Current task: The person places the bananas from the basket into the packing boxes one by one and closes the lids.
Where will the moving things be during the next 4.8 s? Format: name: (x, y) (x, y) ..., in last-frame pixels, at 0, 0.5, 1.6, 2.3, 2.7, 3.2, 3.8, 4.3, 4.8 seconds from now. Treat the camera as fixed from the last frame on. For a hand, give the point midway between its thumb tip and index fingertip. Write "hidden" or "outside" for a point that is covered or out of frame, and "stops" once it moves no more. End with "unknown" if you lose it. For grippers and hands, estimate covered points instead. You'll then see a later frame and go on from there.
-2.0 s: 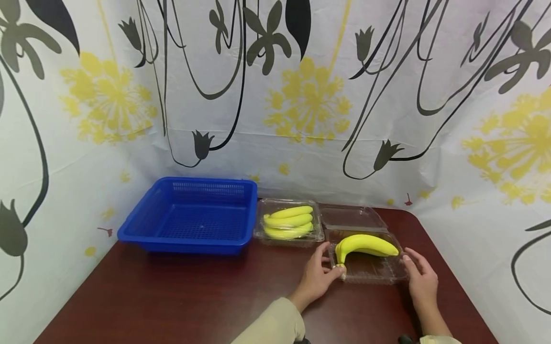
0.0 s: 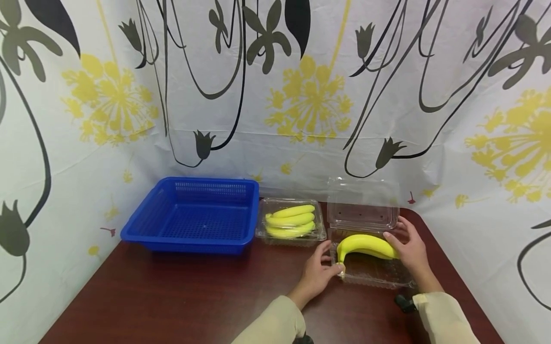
right hand: (398, 225) (410, 223) (430, 235) (419, 247) (418, 254) (416, 257) (416, 257) (415, 255) (414, 252)

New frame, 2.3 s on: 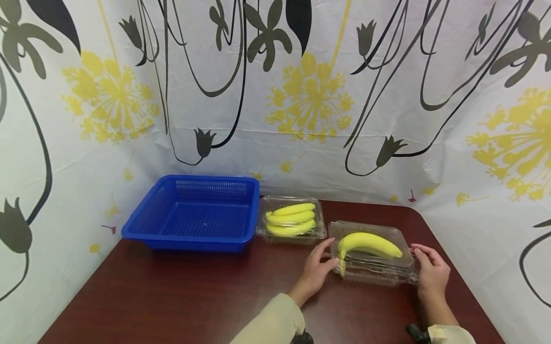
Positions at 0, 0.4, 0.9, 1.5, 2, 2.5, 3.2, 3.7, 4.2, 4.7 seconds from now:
clear plastic clamshell box: (371, 253) (370, 254) (369, 254) (368, 253) (368, 252) (367, 247) (363, 243) (362, 238) (359, 233) (357, 226)
single yellow banana: (368, 242) (368, 242) (367, 242) (367, 241) (368, 241) (367, 237) (363, 234) (362, 229) (359, 224) (356, 217)
right hand: (420, 246) (419, 253) (416, 255) (416, 256) (415, 254) (415, 251) (412, 256) (408, 251) (406, 243) (403, 241)

